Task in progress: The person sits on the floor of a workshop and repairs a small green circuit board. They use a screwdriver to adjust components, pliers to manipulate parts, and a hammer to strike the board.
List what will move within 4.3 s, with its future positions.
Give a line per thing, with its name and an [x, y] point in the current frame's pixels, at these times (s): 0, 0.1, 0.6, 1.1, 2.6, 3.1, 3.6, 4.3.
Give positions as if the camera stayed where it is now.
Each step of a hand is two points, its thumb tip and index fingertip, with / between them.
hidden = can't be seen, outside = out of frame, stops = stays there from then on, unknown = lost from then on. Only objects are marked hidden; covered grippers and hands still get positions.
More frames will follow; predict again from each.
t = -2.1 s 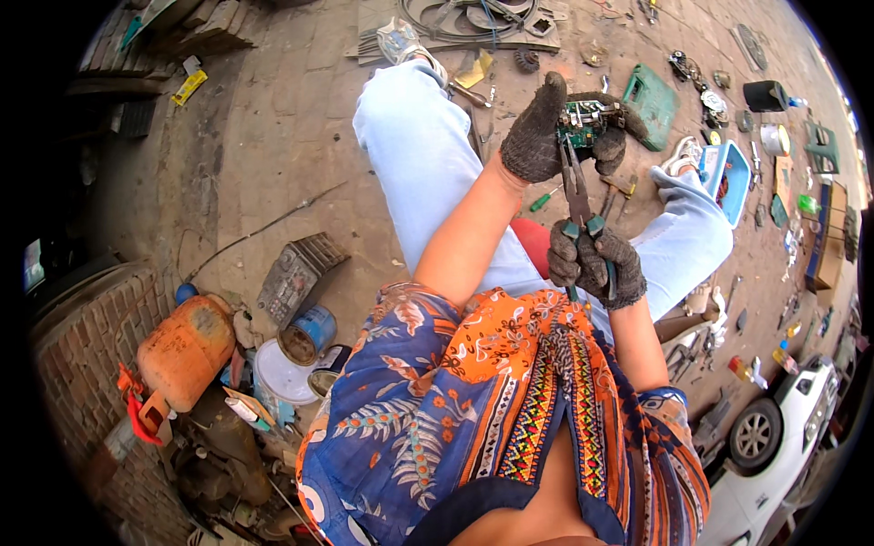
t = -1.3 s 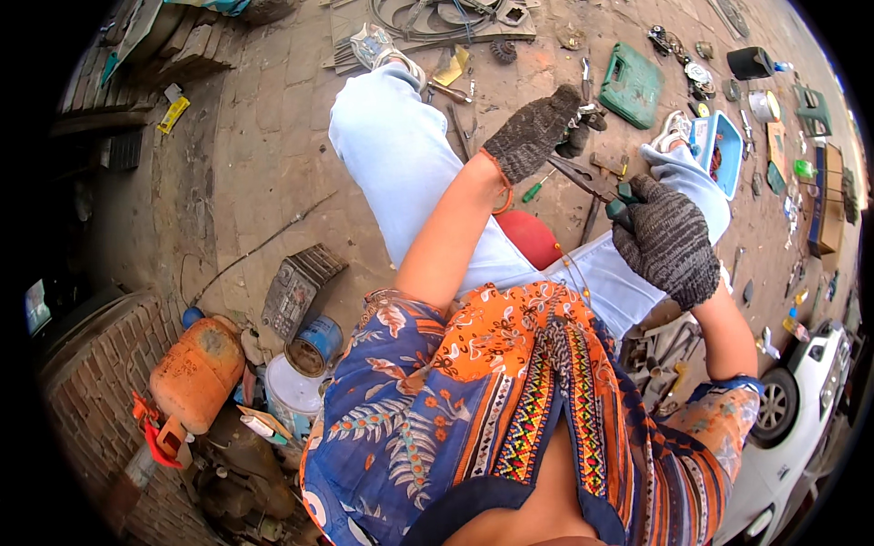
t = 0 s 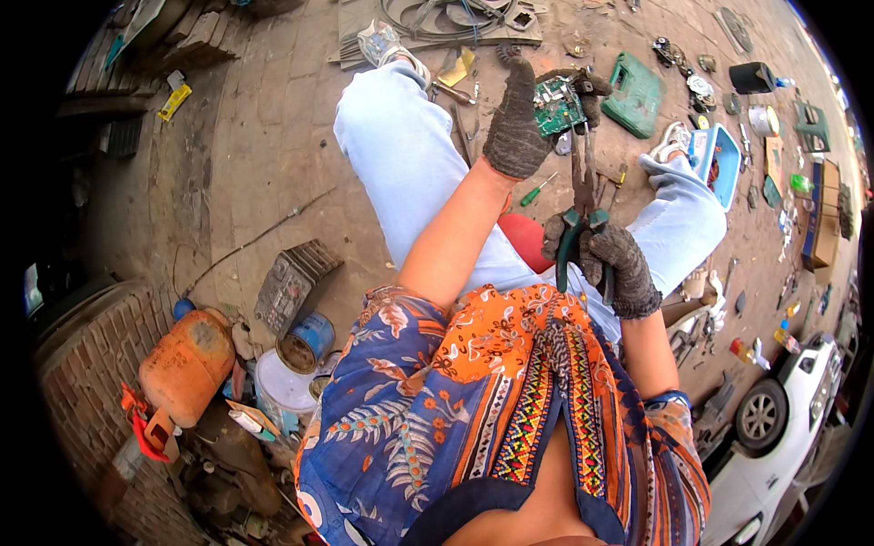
small green circuit board: [557, 105] [557, 106] [553, 106] [557, 108] [581, 139] [610, 149] [612, 136] [615, 135]
green-handled long-nose pliers: [584, 205] [583, 205] [585, 203] [586, 201] [645, 130] [681, 141] [674, 135] [663, 141]
left hand: [512, 59]/[591, 77] [513, 60]/[591, 82] [502, 59]/[579, 75] [514, 63]/[585, 80] [567, 108]/[575, 111] [614, 150]/[615, 132] [613, 147]/[616, 108] [622, 155]/[616, 97]
right hand: [593, 241]/[570, 233] [589, 238]/[579, 252] [597, 234]/[563, 219] [594, 235]/[563, 218] [615, 140]/[607, 139] [643, 142]/[641, 136] [636, 149]/[636, 132] [647, 152]/[633, 143]

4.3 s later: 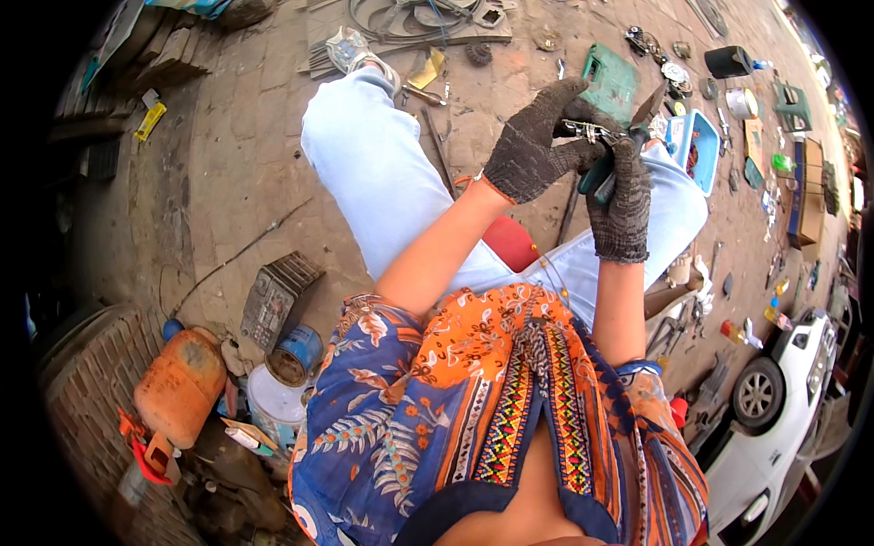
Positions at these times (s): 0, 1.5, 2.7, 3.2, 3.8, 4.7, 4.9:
small green circuit board: [584, 131] [611, 155] [618, 150] [619, 151] [570, 126] [639, 134] [557, 140]
green-handled long-nose pliers: [635, 134] [712, 156] [705, 167] [697, 159] [619, 134] [638, 135] [599, 172]
left hand: [592, 151]/[583, 93] [596, 169]/[605, 104] [595, 152]/[608, 121] [590, 155]/[597, 129] [560, 129]/[558, 109] [547, 191]/[554, 176] [480, 189]/[473, 182]
right hand: [619, 145]/[605, 137] [622, 192]/[638, 142] [606, 173]/[647, 133] [606, 168]/[638, 139] [599, 144]/[600, 127] [606, 157]/[602, 147] [565, 172]/[566, 173]

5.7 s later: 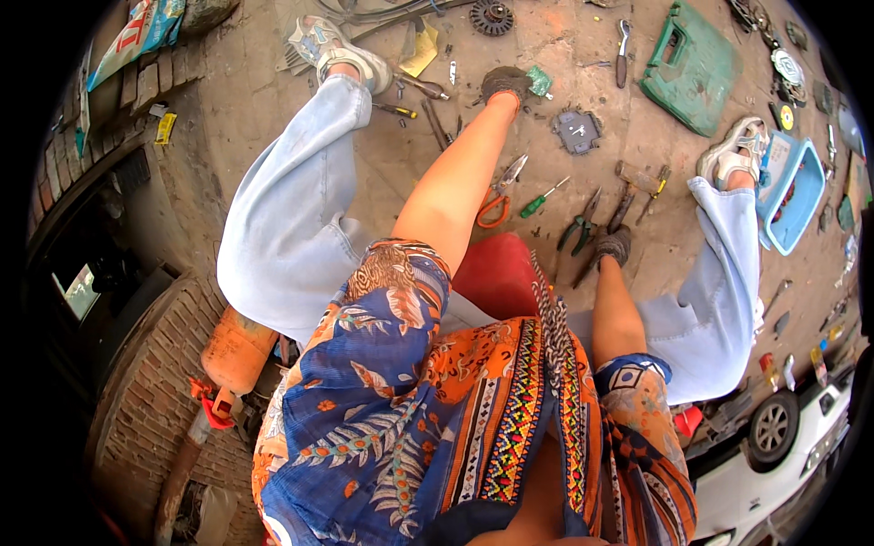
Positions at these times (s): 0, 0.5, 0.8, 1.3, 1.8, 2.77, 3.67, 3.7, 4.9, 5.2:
small green circuit board: [538, 82] [507, 95] [507, 95] [507, 95] [507, 95] [538, 96] [558, 116] [548, 112] [565, 99] [565, 99]
rusty hammer: [617, 216] [614, 202] [562, 133] [552, 115] [576, 130] [601, 202] [641, 200] [624, 196] [578, 152] [598, 156]
left hand: [529, 81]/[523, 80] [528, 79]/[524, 79] [517, 87]/[512, 87] [525, 92]/[522, 92] [529, 101]/[524, 100] [557, 101]/[555, 91] [548, 103]/[544, 100] [542, 101]/[538, 98] [542, 101]/[537, 100] [541, 91]/[541, 92]
right hand: [601, 226]/[615, 229] [607, 200]/[602, 208] [575, 163]/[591, 159] [590, 140]/[602, 133] [599, 164]/[605, 170] [607, 218]/[598, 238] [635, 187]/[613, 201] [629, 188]/[607, 203] [581, 176]/[591, 189] [601, 184]/[592, 197]

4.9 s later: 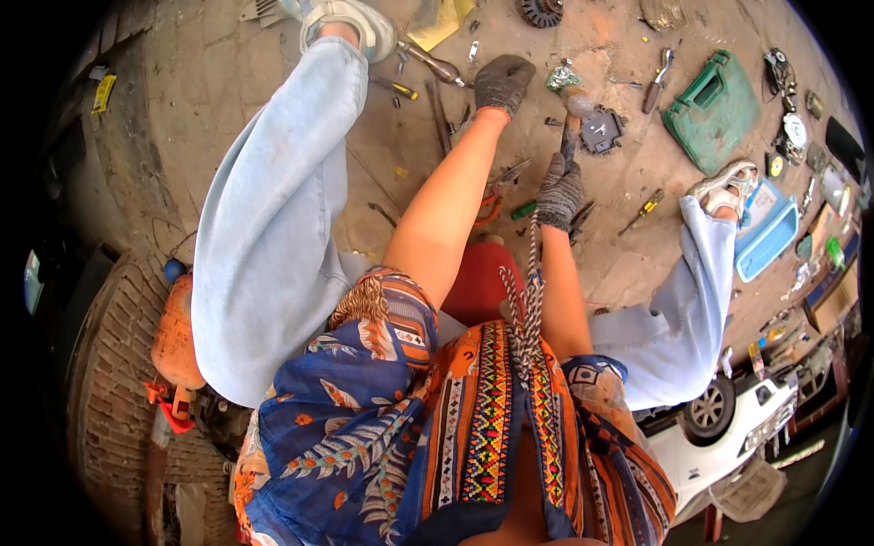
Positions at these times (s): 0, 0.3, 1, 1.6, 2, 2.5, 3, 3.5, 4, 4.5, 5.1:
small green circuit board: [561, 78] [561, 78] [576, 83] [574, 85] [575, 80] [556, 76] [538, 62] [576, 94] [587, 102] [587, 98] [581, 91]
rusty hammer: [569, 136] [595, 148] [592, 158] [628, 157] [616, 191] [616, 200] [611, 195] [611, 195] [611, 195] [611, 195] [602, 191]
round grey metal cover: [601, 128] [601, 128] [601, 128] [601, 128] [601, 128] [601, 128] [613, 124] [597, 91] stops
green-handled screwdriver: [524, 209] [524, 209] [524, 209] [524, 209] [524, 209] [524, 209] [524, 209] [524, 209] [524, 209] [507, 123] [473, 73]
left hand: [530, 72]/[524, 70] [533, 62]/[531, 63] [574, 86]/[570, 72] [570, 96]/[568, 74] [570, 85]/[562, 65] [549, 82]/[538, 72] [529, 66]/[513, 53] [573, 90]/[579, 73] [581, 101]/[580, 83] [577, 103]/[574, 84] [572, 87]/[569, 66]
right hand: [559, 155]/[565, 167] [581, 168]/[568, 178] [586, 180]/[566, 191] [618, 179]/[591, 185] [602, 206]/[585, 212] [605, 208]/[616, 220] [611, 125]/[614, 127] [612, 158]/[623, 164] [574, 214]/[587, 215] [584, 199]/[590, 212] [573, 201]/[562, 197]

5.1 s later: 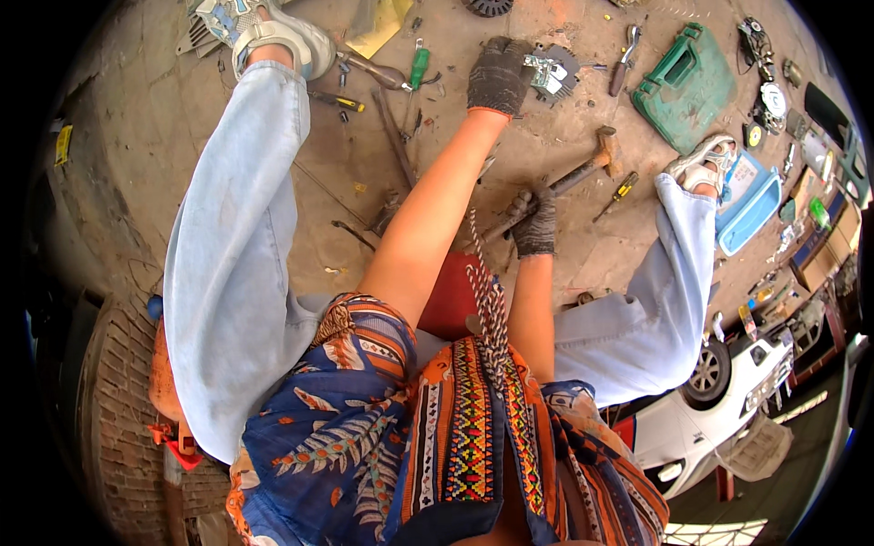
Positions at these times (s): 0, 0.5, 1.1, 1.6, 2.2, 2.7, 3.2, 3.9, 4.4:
rusty hammer: [571, 177] [577, 152] [571, 117] [570, 96] [606, 150] [616, 155] [603, 149] [579, 130] [615, 141]
right hand: [542, 186]/[531, 183] [553, 164]/[536, 171] [573, 133]/[541, 151] [571, 108]/[543, 133] [567, 171]/[554, 179] [587, 178]/[560, 183] [551, 165]/[550, 171] [573, 152]/[541, 166] [579, 164]/[568, 171]

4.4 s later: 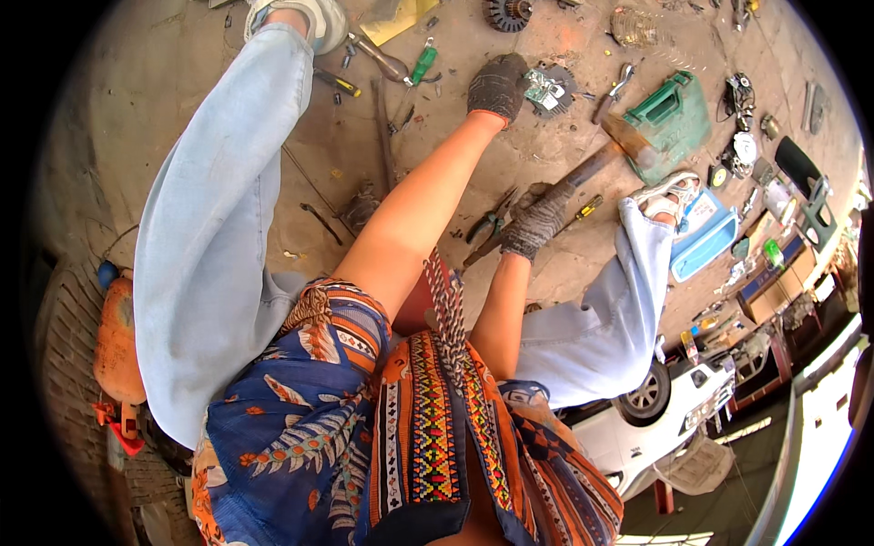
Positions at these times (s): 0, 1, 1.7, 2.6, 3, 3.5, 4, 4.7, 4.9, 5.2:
small green circuit board: [541, 90] [495, 82] [501, 91] [504, 94] stops
rusty hammer: [590, 167] [529, 172] [549, 166] [532, 141] [525, 147] [535, 139] [553, 151] [519, 144] [561, 152] [525, 146]
left hand: [527, 80]/[522, 69] [492, 94]/[486, 78] [492, 90]/[488, 69] [483, 88]/[476, 84] [489, 90]/[482, 83] [480, 88]/[474, 82] [485, 89]/[478, 83] [489, 90]/[481, 84] [489, 93]/[482, 87] [490, 85]/[483, 79]
right hand: [550, 183]/[538, 189] [508, 195]/[497, 203] [532, 192]/[510, 200] [520, 164]/[505, 183] [506, 165]/[502, 182] [512, 162]/[507, 173] [516, 178]/[513, 182] [497, 176]/[503, 174] [518, 181]/[525, 179] [497, 166]/[500, 179]

